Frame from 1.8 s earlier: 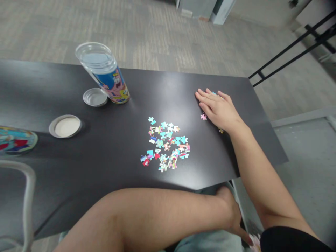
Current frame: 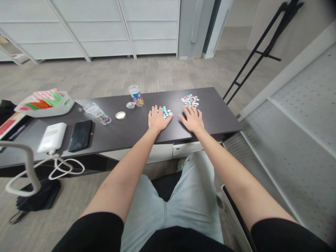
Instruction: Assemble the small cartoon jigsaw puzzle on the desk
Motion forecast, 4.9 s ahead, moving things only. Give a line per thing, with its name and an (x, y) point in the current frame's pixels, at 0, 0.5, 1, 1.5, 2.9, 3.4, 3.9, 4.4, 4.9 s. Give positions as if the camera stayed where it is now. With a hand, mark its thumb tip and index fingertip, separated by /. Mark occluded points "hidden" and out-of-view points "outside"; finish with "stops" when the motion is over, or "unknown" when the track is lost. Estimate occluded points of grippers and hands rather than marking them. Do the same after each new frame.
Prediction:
pile of turquoise and white puzzle pieces: (166, 113) (168, 108) (164, 111) (163, 112) (159, 108) stops
white puzzle piece: hidden hidden hidden hidden (160, 120) (161, 123) (166, 127) stops
left hand: (173, 114)/(159, 107) (170, 109)/(162, 102) (160, 113)/(160, 106) (157, 114)/(158, 107) (160, 123)/(159, 121) (159, 125)/(163, 124) (166, 128)/(162, 123) (162, 117)/(162, 117) (165, 121)/(166, 116)
right hand: (176, 117)/(177, 108) (171, 123)/(166, 114) (172, 118)/(172, 110) (173, 120)/(173, 110) (164, 120)/(162, 119) (169, 116)/(168, 115) (179, 116)/(179, 117) (177, 115)/(176, 114) (179, 114)/(178, 113)

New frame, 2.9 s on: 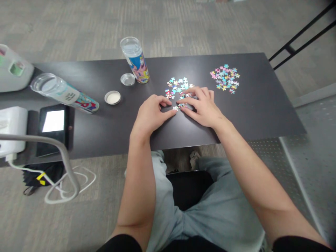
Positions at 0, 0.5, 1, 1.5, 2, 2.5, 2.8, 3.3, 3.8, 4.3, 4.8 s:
white puzzle piece: (176, 109) (178, 114) (185, 121) stops
white and orange puzzle piece: hidden hidden (183, 101) (184, 101) (188, 108) (184, 108) stops
white and pink puzzle piece: hidden hidden hidden hidden hidden hidden (205, 94) (205, 94) (205, 97) (206, 99) (207, 102)
left hand: (174, 112)/(172, 108) (174, 116)/(180, 114) (183, 121)/(177, 113) (178, 102)/(177, 102) (183, 108)/(184, 100) (177, 107)/(177, 97) (178, 103)/(180, 98) (177, 101)/(180, 97) (185, 116)/(184, 106) (189, 111)/(188, 109) (191, 110)/(187, 108)
right hand: (181, 108)/(177, 105) (189, 101)/(186, 99) (203, 102)/(202, 103) (201, 100)/(198, 99) (203, 99)/(200, 95) (197, 99)/(198, 88) (203, 98)/(202, 89) (191, 109)/(186, 103) (193, 108)/(191, 107) (202, 99)/(201, 102) (209, 95)/(205, 92)

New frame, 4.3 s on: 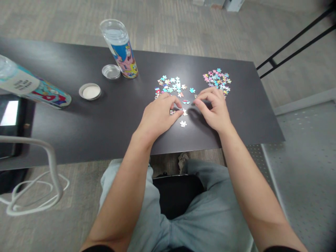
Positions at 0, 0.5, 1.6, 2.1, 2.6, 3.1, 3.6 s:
white and pink puzzle piece: (198, 102) (198, 105) (193, 111) (188, 121) stops
left hand: (180, 114)/(179, 111) (182, 113)/(178, 110) (178, 122)/(178, 111) (177, 122)/(178, 109) (178, 123)/(178, 110) (179, 123)/(178, 109) (177, 114)/(175, 108)
right hand: (194, 102)/(193, 105) (201, 98)/(197, 95) (191, 109)/(193, 107) (180, 128)/(187, 119) (184, 125)/(187, 123) (182, 125)/(188, 121) (186, 115)/(191, 114)

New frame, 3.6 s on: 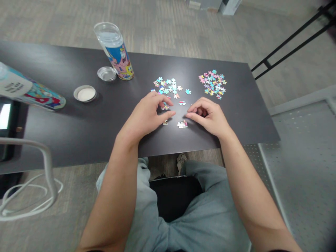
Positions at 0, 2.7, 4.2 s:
red puzzle piece: hidden (151, 89) (152, 96)
right hand: (182, 116)/(187, 115) (187, 109)/(187, 108) (188, 109)/(188, 106)

